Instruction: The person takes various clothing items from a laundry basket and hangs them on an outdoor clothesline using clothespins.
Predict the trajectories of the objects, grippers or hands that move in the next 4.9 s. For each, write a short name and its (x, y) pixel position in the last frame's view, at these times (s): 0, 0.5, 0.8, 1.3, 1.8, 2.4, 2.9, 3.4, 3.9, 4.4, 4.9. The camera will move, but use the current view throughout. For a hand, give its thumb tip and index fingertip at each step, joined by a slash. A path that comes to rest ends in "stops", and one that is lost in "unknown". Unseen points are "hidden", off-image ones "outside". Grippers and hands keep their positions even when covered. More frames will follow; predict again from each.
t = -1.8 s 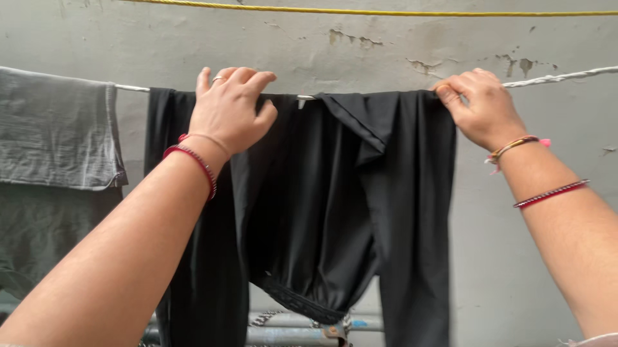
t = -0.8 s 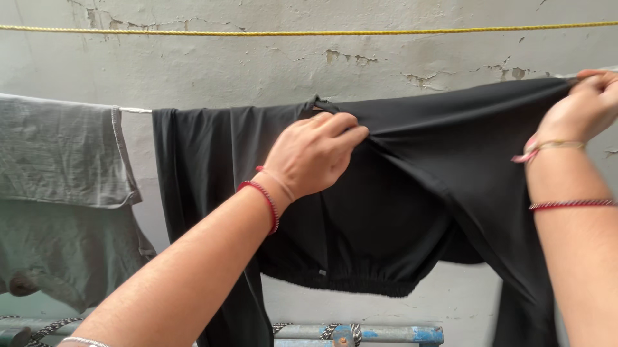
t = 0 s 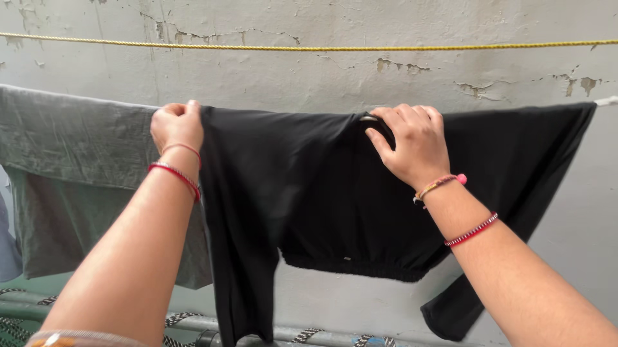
black elastic-waist pants: (348, 193) (341, 207) (352, 197) (352, 197) hidden hidden hidden hidden hidden hidden hidden
left hand: (201, 101)/(198, 112) (203, 145)/(185, 151) (186, 256)/(168, 247) outside unknown
right hand: (370, 133)/(375, 116) (355, 133)/(365, 101) (303, 185)/(299, 162) outside outside outside unknown

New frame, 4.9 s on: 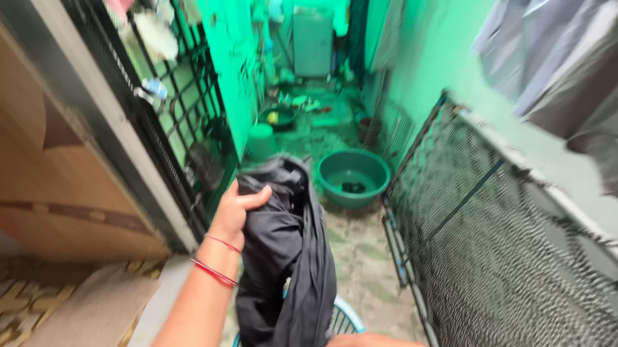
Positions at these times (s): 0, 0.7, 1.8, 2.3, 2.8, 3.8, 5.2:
dark gray jeans: (287, 260) (333, 162) (351, 132) (383, 87) (386, 73) (332, 37) outside
left hand: (268, 190)/(257, 161) (316, 29)/outside (268, 123)/(276, 127) (326, 71)/(319, 68) (330, 18)/(326, 7) outside outside
right hand: outside/(349, 346) (409, 170)/(431, 141) outside outside (474, 6)/outside outside outside

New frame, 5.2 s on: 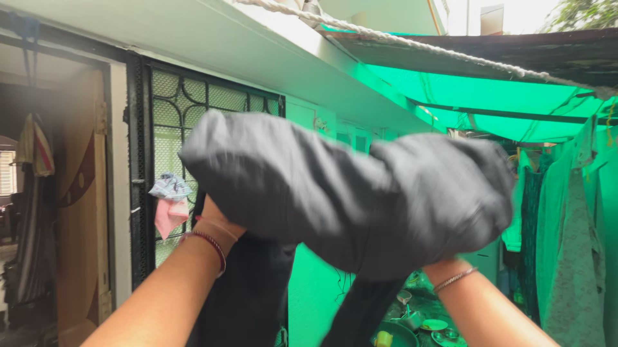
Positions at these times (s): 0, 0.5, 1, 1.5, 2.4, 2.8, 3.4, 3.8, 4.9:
dark gray jeans: (338, 212) (392, 69) (362, 194) (382, 253) (371, 260) (399, 261) (384, 256) (359, 263) (405, 272)
left hand: (253, 176)/(254, 150) (367, 34)/(367, 2) (320, 121)/(304, 124) (343, 158)/(314, 155) (295, 221)/(271, 212) (306, 112)/(291, 105) (273, 79)/(249, 71) (285, 123)/(285, 101) (455, 92)/(435, 89)
right hand: (402, 175)/(414, 147) (412, 117)/(421, 99) (415, 132)/(416, 121) (423, 160)/(415, 153) (372, 211)/(380, 205) (409, 126)/(428, 139) (371, 93)/(373, 94) (402, 124)/(407, 123) (553, 94)/(540, 102)

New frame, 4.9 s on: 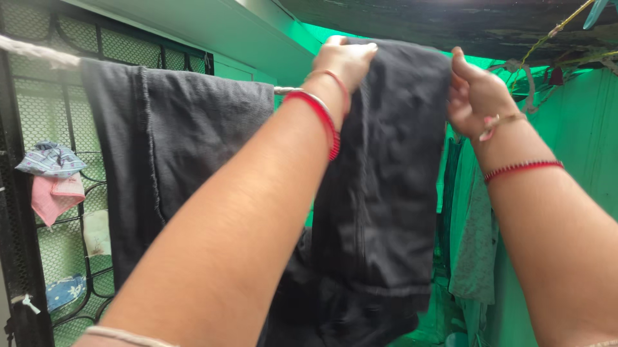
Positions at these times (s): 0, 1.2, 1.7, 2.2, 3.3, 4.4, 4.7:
dark gray jeans: (319, 246) (275, 300) (215, 297) (182, 344) outside (218, 329) (214, 335)
left hand: (369, 45)/(351, 42) (138, 118)/(47, 94) outside outside outside outside outside/(257, 329)
right hand: (463, 53)/(451, 63) (378, 140)/(365, 142) (351, 119)/(347, 121) (313, 155)/(316, 151) outside (329, 320)/(327, 312) (350, 340)/(348, 321)

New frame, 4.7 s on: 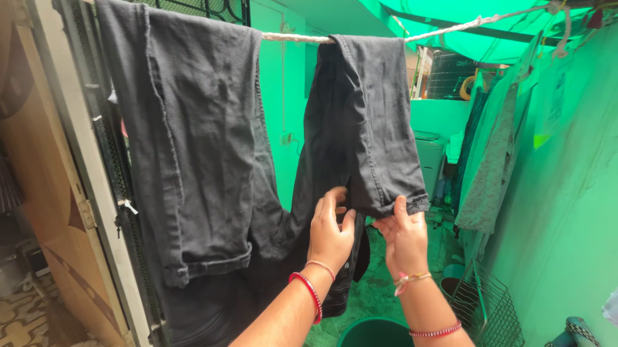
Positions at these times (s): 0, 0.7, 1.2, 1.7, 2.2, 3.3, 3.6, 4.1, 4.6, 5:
left hand: (353, 211)/(346, 189) (358, 254)/(359, 237) (254, 301)/(264, 286) outside outside outside outside outside unknown
right hand: (400, 200)/(398, 192) (387, 235)/(398, 227) (297, 284)/(300, 272) outside outside outside outside outside unknown

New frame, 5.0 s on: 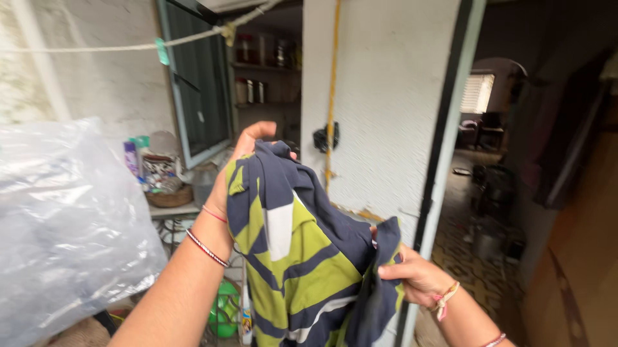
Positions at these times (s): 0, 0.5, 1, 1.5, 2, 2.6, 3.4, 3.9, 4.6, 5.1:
green and navy striped shirt: (309, 265) (233, 218) (234, 177) (235, 165) (235, 127) (252, 134) (254, 136) (234, 43) (223, 48) (132, 57)
left hand: (252, 139)/(267, 140) (199, 138)/(206, 136) (200, 164)/(225, 164) (174, 147)/(160, 141) (157, 95)/(150, 90) (173, 97)/(159, 89) (149, 80)/(155, 77) outside (162, 5)/outside (74, 8)/outside
right hand: (371, 265)/(362, 237) (277, 144)/(275, 137) (217, 97)/(219, 96) (267, 85)/(267, 74) (310, 81)/(311, 77) (317, 85)/(315, 87) (328, 91)/(332, 93) (292, 13)/outside outside outside

